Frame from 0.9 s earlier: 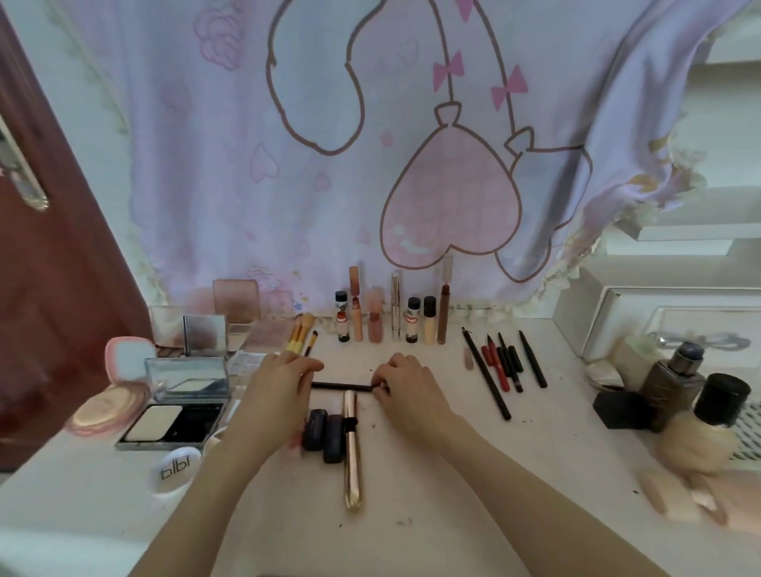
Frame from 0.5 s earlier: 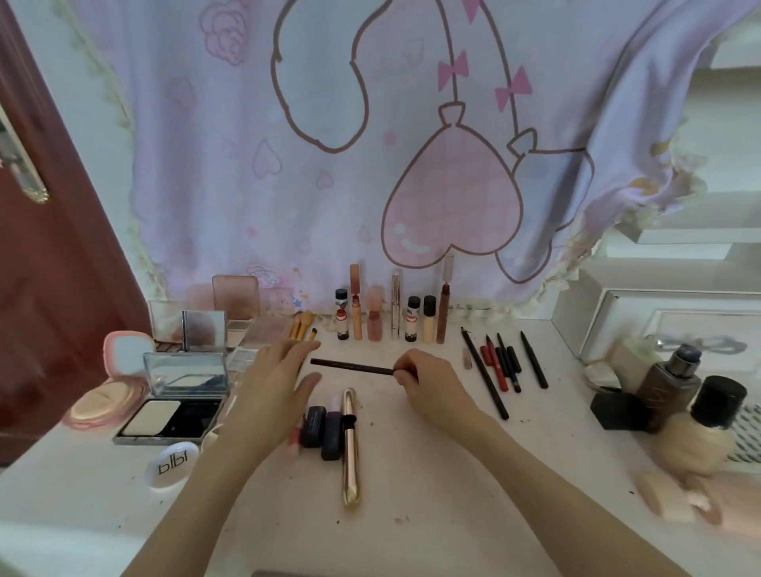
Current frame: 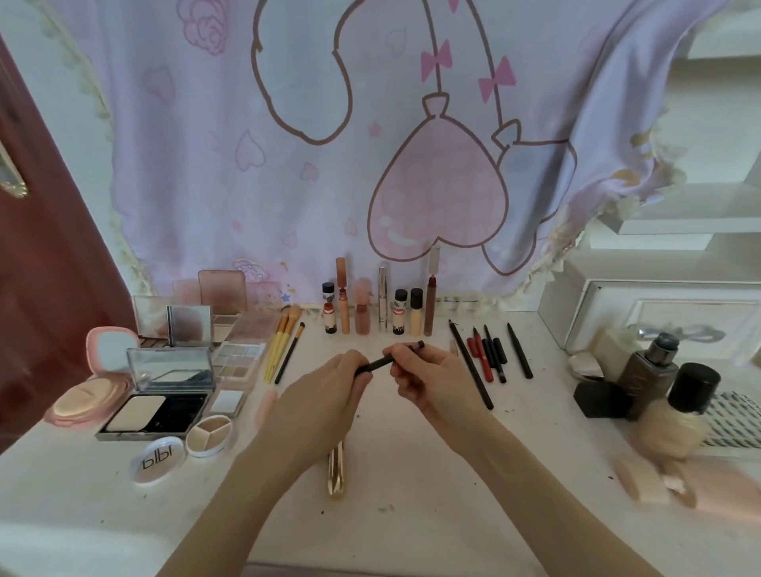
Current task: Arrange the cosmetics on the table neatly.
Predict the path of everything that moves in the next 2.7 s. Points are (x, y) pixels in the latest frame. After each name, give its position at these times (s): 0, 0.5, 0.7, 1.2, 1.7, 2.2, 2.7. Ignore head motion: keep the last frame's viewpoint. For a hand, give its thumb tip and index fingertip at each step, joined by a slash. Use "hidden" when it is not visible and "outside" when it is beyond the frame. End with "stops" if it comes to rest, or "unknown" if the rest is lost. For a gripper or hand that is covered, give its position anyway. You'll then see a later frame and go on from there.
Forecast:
slim black eyeliner pencil: (388, 359) (408, 364) (445, 351) (510, 333) (474, 340) (454, 359) (462, 367)
small black pencil cap: (359, 370) (376, 382) (369, 379) (419, 355) (428, 350) (437, 347) hidden
long black makeup pencil: (472, 365) (472, 365) (472, 365) (472, 365) (472, 365) (472, 365) (492, 342)
left hand: (372, 365)/(369, 371) (397, 381)/(396, 363) (369, 383)/(384, 346) (419, 354)/(417, 359) (428, 349)/(420, 345) (437, 344)/(434, 335) (461, 344)/(460, 337)
right hand: (389, 351)/(379, 355) (413, 354)/(404, 358) (463, 337)/(459, 339) (523, 354)/(522, 336) (491, 347)/(487, 343) (456, 359)/(462, 352) (487, 361)/(498, 337)

